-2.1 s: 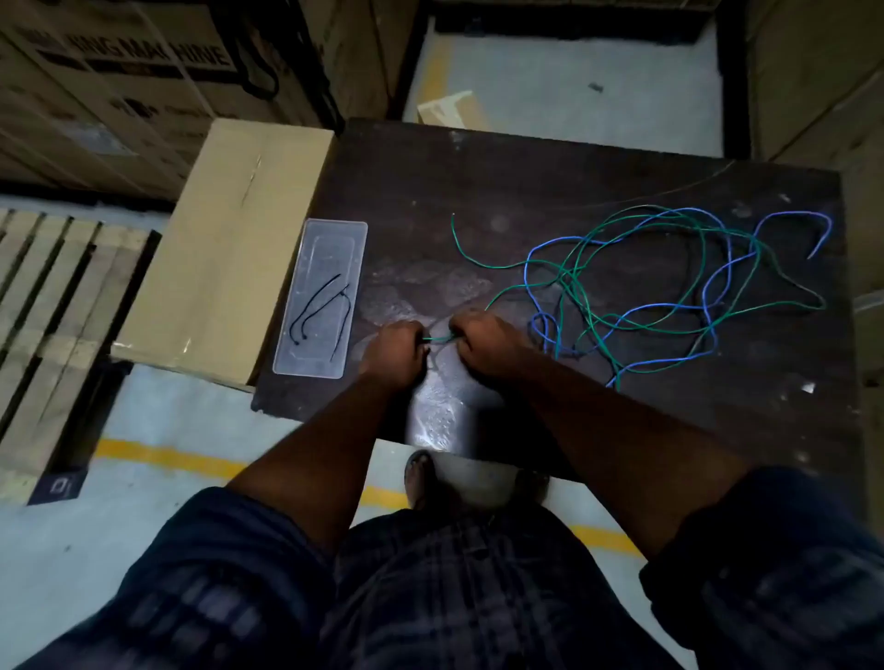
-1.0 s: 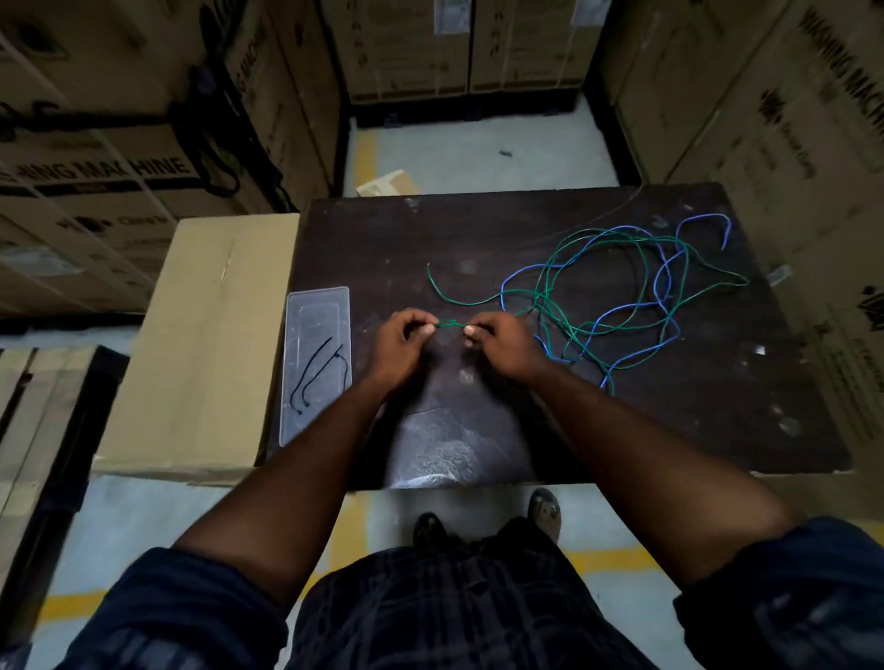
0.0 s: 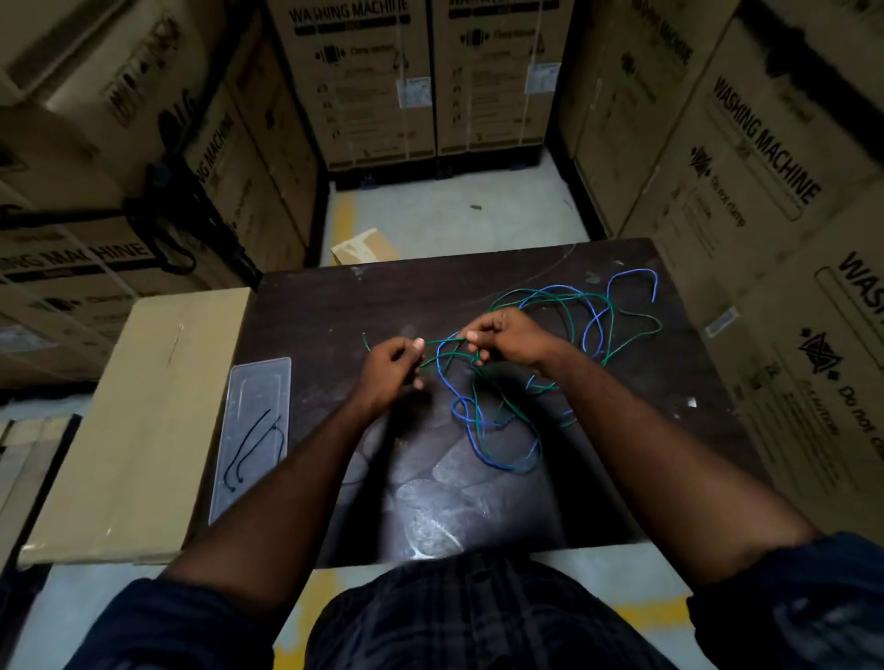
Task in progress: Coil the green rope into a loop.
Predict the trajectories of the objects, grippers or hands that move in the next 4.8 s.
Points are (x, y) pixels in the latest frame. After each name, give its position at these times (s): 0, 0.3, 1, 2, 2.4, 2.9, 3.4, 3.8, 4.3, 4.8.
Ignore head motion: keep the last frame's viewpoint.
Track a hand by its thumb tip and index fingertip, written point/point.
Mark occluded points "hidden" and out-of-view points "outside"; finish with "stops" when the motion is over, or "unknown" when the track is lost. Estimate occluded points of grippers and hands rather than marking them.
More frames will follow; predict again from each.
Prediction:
green rope: (456, 359) (475, 352) (492, 353) (494, 347) (485, 348) (493, 347) (496, 335) (505, 321) (534, 308) (512, 320)
left hand: (420, 344)/(420, 363) (425, 334)/(419, 357) (438, 320)/(430, 334) (473, 341)/(477, 360) (455, 314)/(458, 327) (454, 290)/(455, 295) (455, 315)/(453, 328) (486, 304)/(487, 319) (524, 314)/(520, 328) (500, 266)/(501, 282)
right hand: (468, 339)/(460, 339) (494, 357)/(495, 365) (490, 327)/(470, 338) (488, 291)/(478, 273) (481, 325)/(466, 322) (490, 324)/(488, 349) (512, 283)/(527, 301) (551, 239)/(546, 243) (567, 235)/(548, 241) (529, 281)/(517, 308)

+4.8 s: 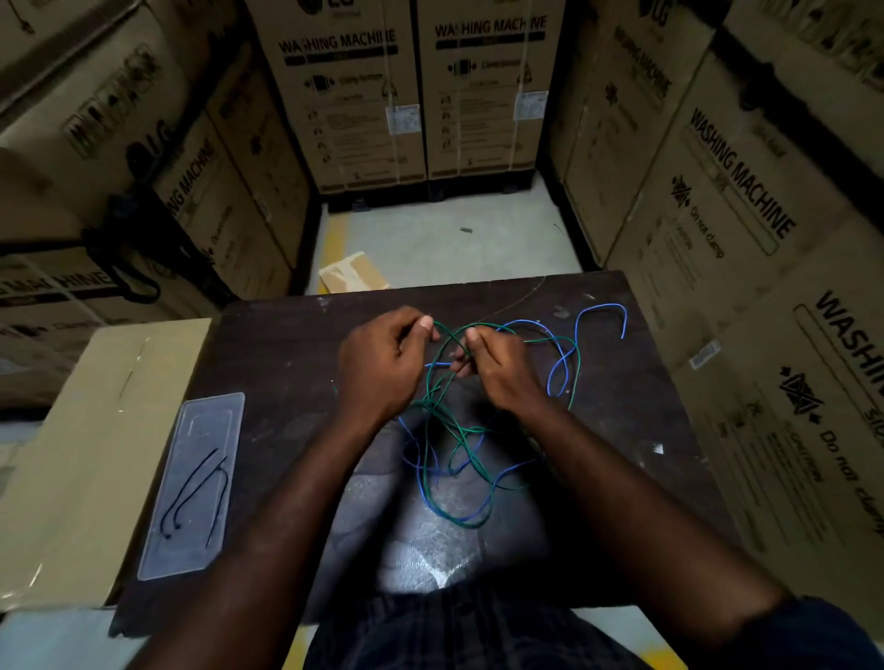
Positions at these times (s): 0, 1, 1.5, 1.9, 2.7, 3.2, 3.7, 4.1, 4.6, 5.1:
green rope: (445, 370) (436, 367) (445, 360) (441, 378) (435, 350) (438, 345) (436, 349) (455, 344) (459, 337) (438, 350)
left hand: (425, 317)/(427, 332) (395, 354)/(406, 365) (423, 384)/(431, 406) (424, 374)/(427, 390) (404, 307)/(398, 331) (405, 336)/(403, 357) (402, 320)/(400, 346) (424, 359)/(425, 388) (448, 394)/(443, 409) (431, 339)/(432, 347)
right hand: (468, 327)/(458, 354) (431, 352)/(426, 328) (460, 311)/(462, 284) (450, 349)/(439, 320) (431, 360)/(417, 360) (433, 354)/(418, 352) (432, 359)/(411, 356) (455, 328)/(437, 316) (448, 344)/(437, 334) (439, 343)/(418, 361)

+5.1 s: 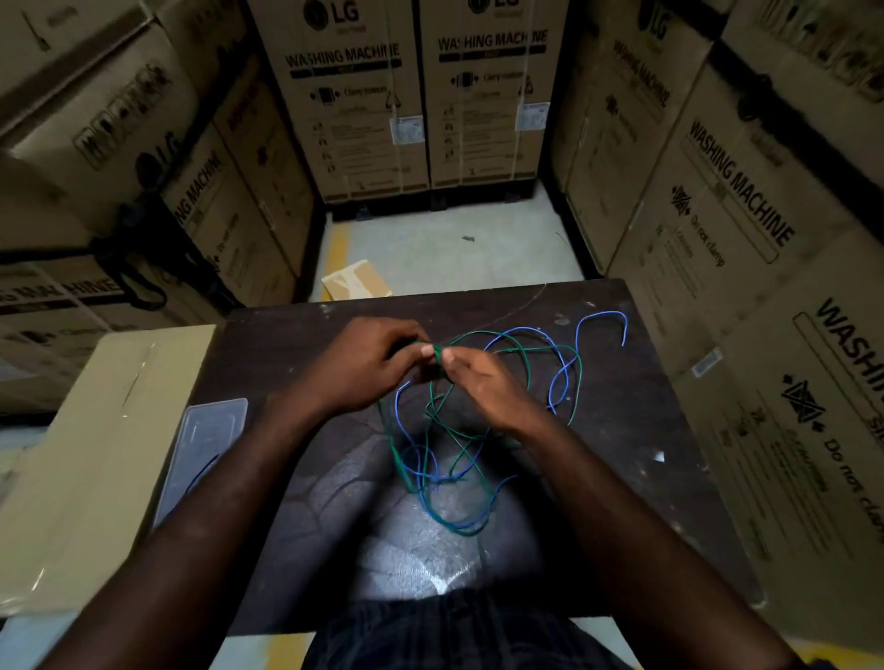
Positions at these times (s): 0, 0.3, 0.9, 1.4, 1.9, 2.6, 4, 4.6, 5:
green rope: (438, 356) (430, 359) (448, 353) (469, 325) (438, 361) (420, 381) (437, 351) (433, 367) (454, 332)
left hand: (431, 345)/(432, 353) (419, 329)/(421, 333) (413, 354)/(405, 381) (447, 390)/(445, 412) (422, 375)/(427, 384) (393, 333)/(394, 339) (406, 363)/(410, 381) (387, 321)/(390, 331) (416, 367)/(414, 391)
right hand: (439, 349)/(418, 367) (424, 364)/(415, 381) (452, 332)/(431, 348) (472, 312)/(451, 304) (435, 354)/(417, 356) (413, 368)/(397, 392) (431, 350)/(422, 356) (435, 353)/(428, 387) (463, 301)/(443, 319)

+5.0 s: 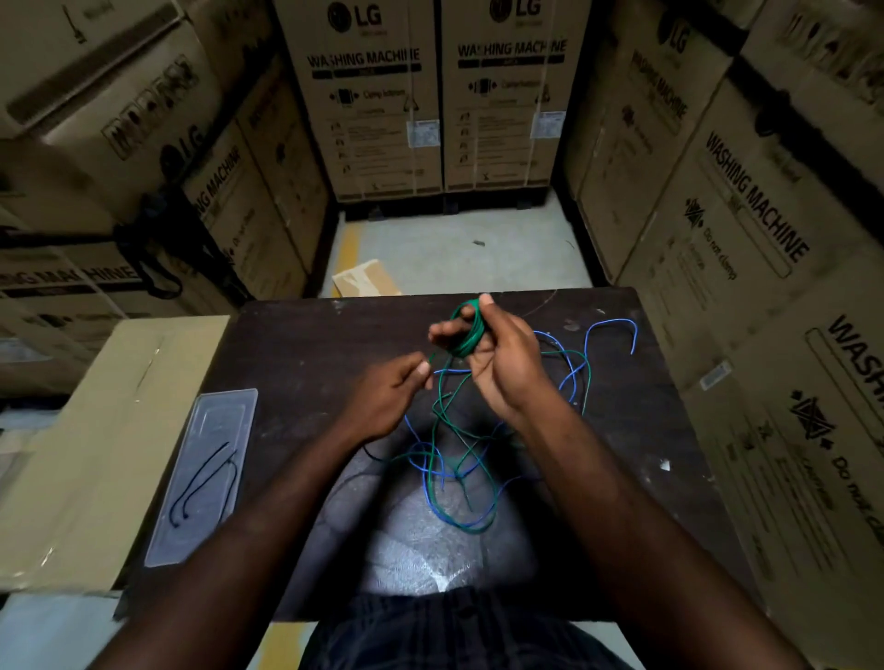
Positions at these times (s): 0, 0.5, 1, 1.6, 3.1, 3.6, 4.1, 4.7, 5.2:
green rope: (468, 329) (490, 295) (416, 363) (422, 334) (352, 399) (365, 377) (371, 341) (311, 392) (336, 402)
left hand: (429, 362)/(425, 387) (437, 392)/(424, 413) (369, 348)/(374, 360) (323, 389)/(334, 389) (333, 332)/(328, 343) (332, 369)/(330, 397) (317, 411)/(322, 428) (282, 358)/(281, 367) (312, 379)/(296, 401)
right hand: (479, 299)/(459, 315) (500, 274)/(473, 277) (406, 366)/(416, 387) (414, 329)/(404, 352) (340, 373)/(330, 398) (366, 349)/(346, 362) (362, 338)/(355, 330) (307, 394)/(303, 420) (320, 382)/(302, 403)

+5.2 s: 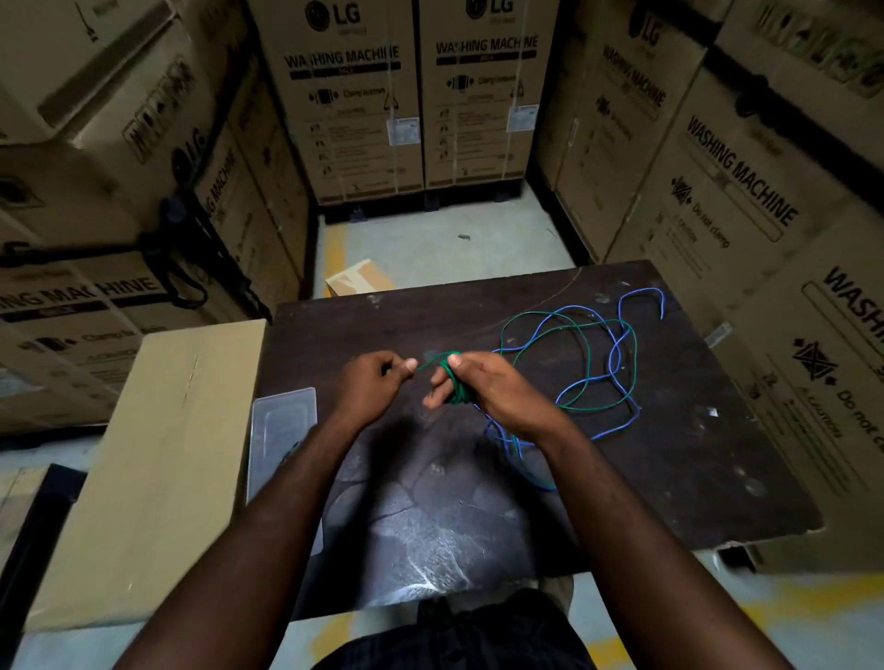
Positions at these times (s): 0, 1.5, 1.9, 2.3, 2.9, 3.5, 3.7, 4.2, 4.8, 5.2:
green rope: (453, 377) (443, 380) (448, 381) (478, 349) (469, 347) (434, 377) (433, 387) (434, 395) (444, 396) (442, 398)
left hand: (413, 361)/(403, 383) (399, 343)/(411, 351) (386, 344)/(390, 362) (409, 386)/(414, 407) (437, 402)/(453, 408) (424, 359)/(405, 370) (417, 358)/(407, 368) (412, 381)/(411, 379) (417, 385)/(420, 377) (420, 401)/(419, 388)
right hand: (449, 356)/(432, 378) (447, 369)/(436, 399) (444, 362)/(429, 392) (488, 322)/(467, 341) (467, 335)/(445, 339) (426, 380)/(409, 391) (419, 392)/(407, 400) (426, 392)/(420, 412) (438, 389)/(435, 407) (439, 389)/(436, 407)

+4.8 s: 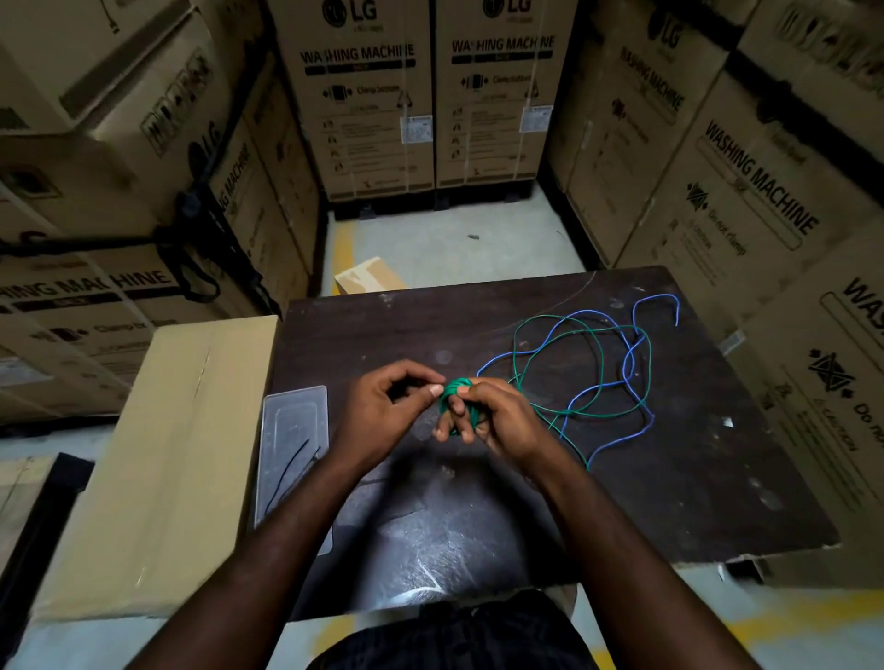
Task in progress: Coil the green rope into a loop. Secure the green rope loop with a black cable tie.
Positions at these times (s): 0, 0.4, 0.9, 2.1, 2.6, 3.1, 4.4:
green rope: (463, 401) (460, 402) (462, 408) (484, 400) (459, 393) (423, 399) (347, 466)
left hand: (436, 388)/(439, 381) (437, 404)/(437, 391) (437, 407)/(431, 402) (473, 388)/(464, 383) (447, 385)/(439, 383) (408, 392)/(401, 390) (294, 506)/(294, 505)
right hand: (456, 393)/(454, 412) (457, 393)/(455, 411) (461, 395)/(450, 418) (505, 374)/(505, 379) (472, 389)/(476, 379) (432, 392)/(438, 385) (353, 456)/(356, 452)

